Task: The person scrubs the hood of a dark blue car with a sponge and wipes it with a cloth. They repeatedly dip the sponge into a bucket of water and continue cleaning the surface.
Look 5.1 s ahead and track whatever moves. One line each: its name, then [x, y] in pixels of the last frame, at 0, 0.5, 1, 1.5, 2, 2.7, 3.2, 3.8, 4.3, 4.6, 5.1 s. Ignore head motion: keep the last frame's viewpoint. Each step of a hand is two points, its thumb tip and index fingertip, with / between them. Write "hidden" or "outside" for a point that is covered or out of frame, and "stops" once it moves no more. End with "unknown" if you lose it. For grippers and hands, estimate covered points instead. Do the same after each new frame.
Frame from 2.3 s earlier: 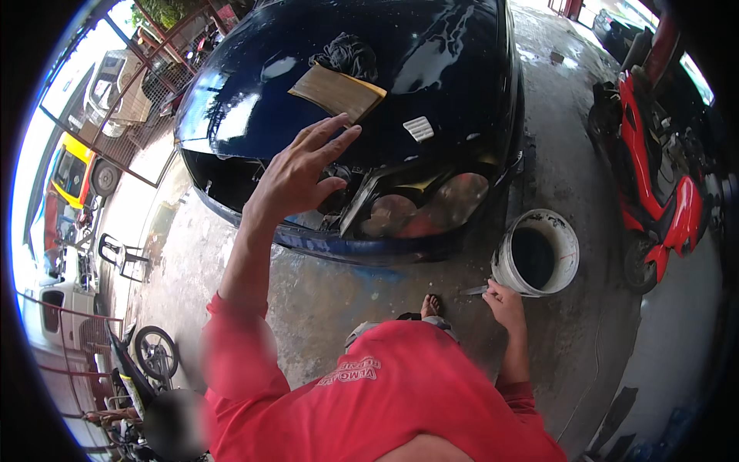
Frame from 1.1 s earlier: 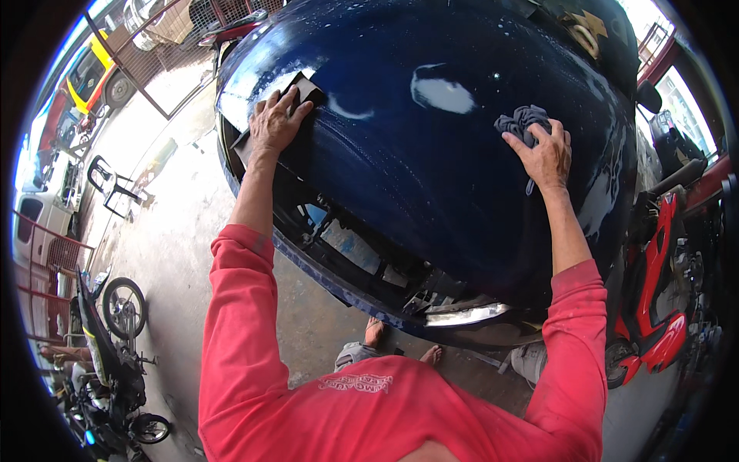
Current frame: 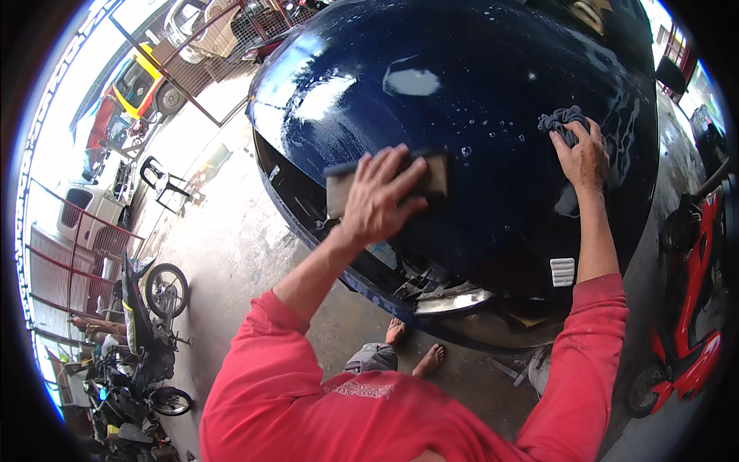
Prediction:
tan sanding block wrapped in sandpaper: [387, 185] [368, 183] [404, 190] [383, 193] [418, 209] [349, 102] [353, 116] [350, 182] [365, 189] [368, 82] [432, 111]
dark gray cloth: [566, 126] [571, 128] [579, 128] [587, 132] [583, 128] [581, 124] [579, 125] [580, 127] [579, 125] [579, 123] [571, 120]
left hand: [415, 203]/[416, 164] [392, 201]/[400, 162] [426, 237]/[449, 204] [419, 242]/[432, 201] [434, 270]/[459, 244] [385, 111]/[382, 86] [389, 117]/[383, 91] [370, 229]/[390, 195] [393, 244]/[417, 214] [404, 84]/[403, 60] [459, 133]/[465, 101]
right hand: [556, 134]/[567, 126] [561, 133]/[572, 128] [568, 135]/[581, 128] [580, 138]/[592, 131] [574, 135]/[587, 127] [568, 133]/[581, 125] [568, 131]/[581, 124] [567, 129]/[582, 126] [568, 129]/[582, 126] [567, 128]/[582, 124] [564, 130]/[574, 121]

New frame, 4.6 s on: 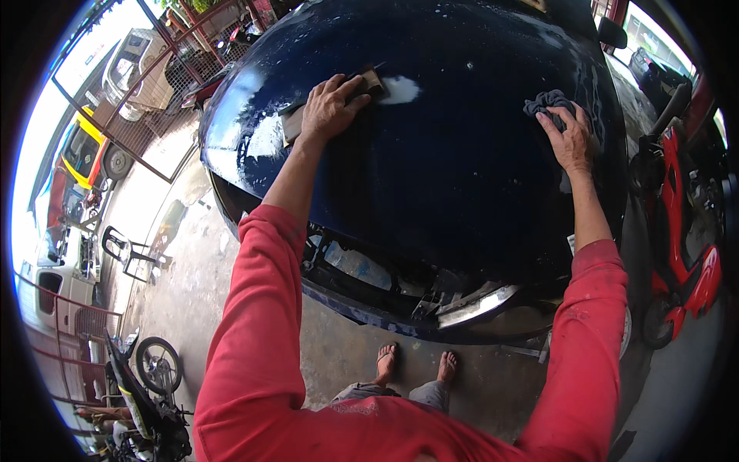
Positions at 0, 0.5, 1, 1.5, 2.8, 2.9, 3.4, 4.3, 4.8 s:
tan sanding block wrapped in sandpaper: [333, 106] [410, 126] [491, 139] [511, 143] [327, 164] [343, 175] [274, 184] [367, 149] [345, 151]
dark gray cloth: [551, 109] [542, 107] [556, 114] [571, 120] [572, 119] [572, 119] [580, 118] [591, 132] [592, 131]
left hand: [372, 102]/[366, 77] [444, 144]/[443, 110] [521, 158]/[523, 130] [544, 158]/[543, 129] [377, 150]/[358, 125] [396, 157]/[377, 131] [315, 162]/[298, 144] [383, 167]/[392, 136] [352, 169]/[365, 137]
right hand: [541, 116]/[552, 108] [538, 119]/[544, 108] [551, 124]/[551, 109] [562, 130]/[566, 116] [569, 131]/[572, 117] [570, 131]/[573, 118] [580, 132]/[582, 120] [583, 138]/[595, 126] [583, 140]/[594, 128]

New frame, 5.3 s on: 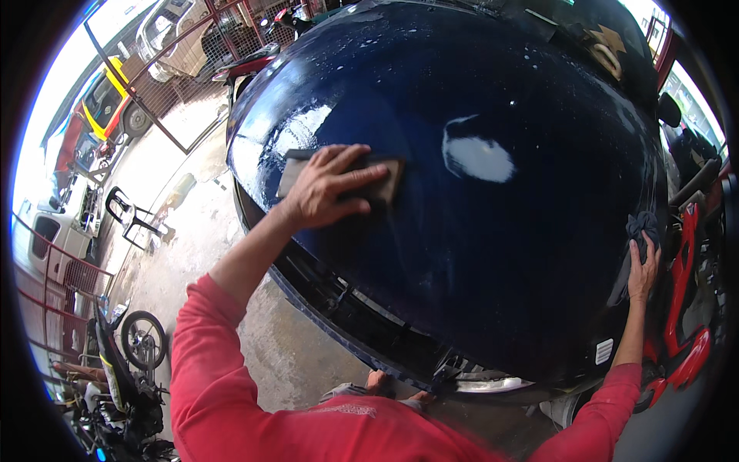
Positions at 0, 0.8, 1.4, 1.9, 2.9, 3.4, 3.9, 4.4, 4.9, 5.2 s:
tan sanding block wrapped in sandpaper: [341, 179] [328, 154] [342, 110] [358, 96] [359, 89] [367, 87] [386, 72] [366, 88] [270, 152] [270, 133]
dark gray cloth: [642, 231] [636, 228] [575, 181] [581, 171] [575, 169] [577, 167] [577, 164] [579, 165] [549, 139] [311, 182]
left hand: [370, 201]/[387, 165] [363, 157]/[374, 130] [370, 127]/[385, 101] [388, 111]/[400, 88] [390, 107]/[398, 84] [401, 99]/[407, 77] [413, 91]/[429, 74] [388, 111]/[408, 91] [292, 178]/[300, 147] [295, 133]/[296, 111]
right hand: [636, 241]/[645, 230] [626, 226]/[638, 228] [562, 186]/[599, 158] [567, 178]/[609, 166] [568, 177]/[606, 158] [570, 175]/[607, 158] [572, 172]/[606, 155] [573, 174]/[607, 157] [532, 142]/[566, 129] [306, 202]/[305, 172]

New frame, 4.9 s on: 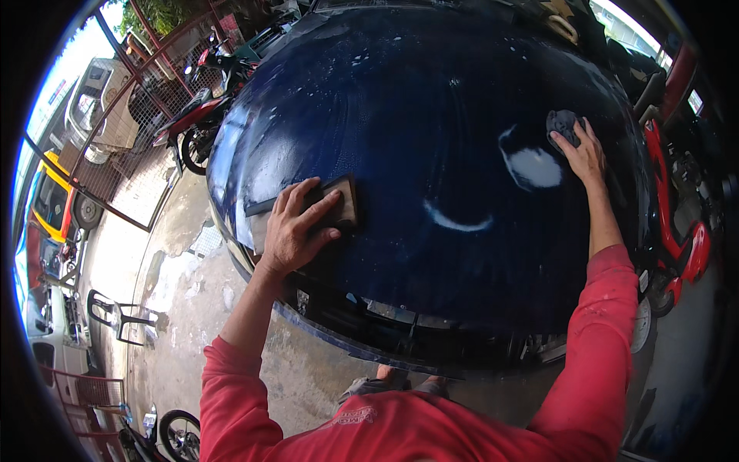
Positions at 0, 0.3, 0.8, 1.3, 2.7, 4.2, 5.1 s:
tan sanding block wrapped in sandpaper: [303, 214] [283, 190] [365, 228] [588, 282] [606, 200] [612, 264] [471, 208]
dark gray cloth: [565, 129] [361, 233] [605, 364] [623, 317] [693, 257] [558, 234] [300, 186]
left hand: [340, 236]/[339, 197] [314, 182]/[305, 155] [392, 211]/[379, 181] [594, 277]/[597, 250] [630, 211]/[630, 187] [610, 262]/[601, 238] [299, 203]/[263, 184]
right hand: [548, 133]/[568, 114] [369, 257]/[358, 225] [616, 362]/[624, 357] [622, 317]/[628, 310] [696, 266]/[692, 248] [595, 241]/[577, 158] [449, 224]/[434, 184]

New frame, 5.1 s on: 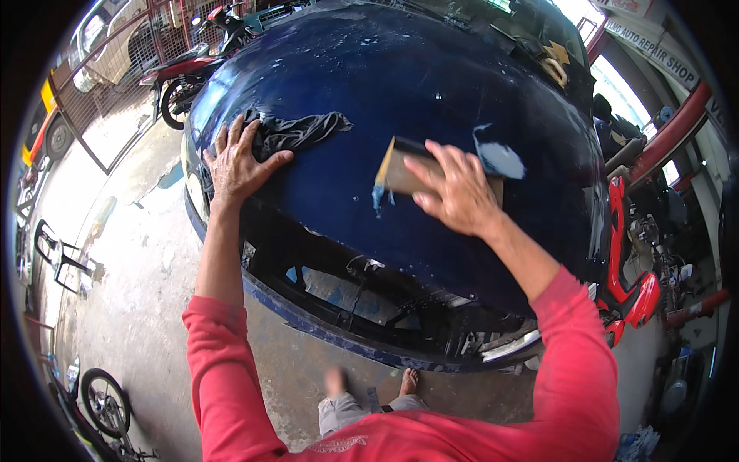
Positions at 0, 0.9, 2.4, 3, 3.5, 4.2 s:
tan sanding block wrapped in sandpaper: [441, 177] [445, 161] [451, 145] [441, 102] [450, 108] [455, 128]
left hand: [279, 145]/[248, 122] [269, 132]/[247, 117] stops
right hand: [416, 193]/[410, 153] [401, 161]/[404, 129] [410, 130]/[410, 112] [414, 110]/[419, 96] [412, 104]/[414, 90] [416, 126]/[413, 110]

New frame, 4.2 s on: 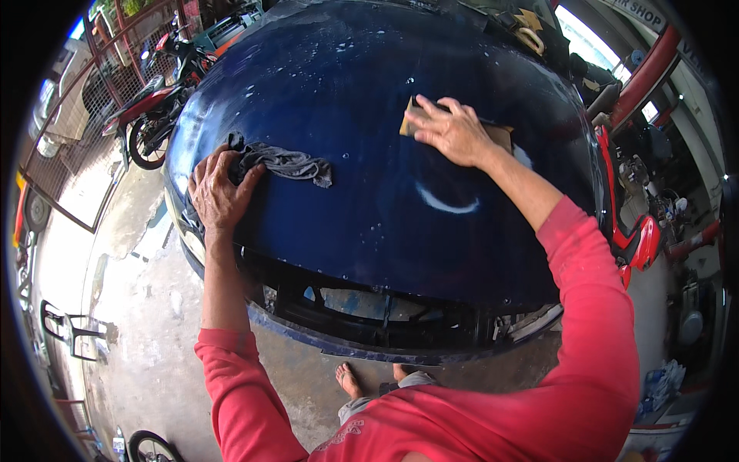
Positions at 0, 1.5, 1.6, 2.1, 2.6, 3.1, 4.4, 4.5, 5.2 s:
tan sanding block wrapped in sandpaper: [457, 129] [454, 184] [453, 159] [443, 165] [435, 176] [377, 201] [375, 153] [383, 218] [367, 97]
dark gray cloth: [275, 162] [242, 157] [242, 157] [248, 153] [247, 156] [249, 154] [252, 150] stops
left hand: [259, 169]/[233, 154] [233, 155]/[223, 141] [232, 155]/[223, 140] [234, 152]/[224, 137] [232, 154]/[222, 139] [234, 152]/[224, 138] [241, 147]/[229, 133] stops
right hand: [415, 132]/[408, 114] [413, 203]/[408, 167] [412, 172]/[409, 139] [413, 182]/[404, 148] [401, 197]/[391, 158] [334, 221]/[323, 183] [339, 165]/[333, 135] [353, 237]/[338, 202] [335, 122]/[327, 99]

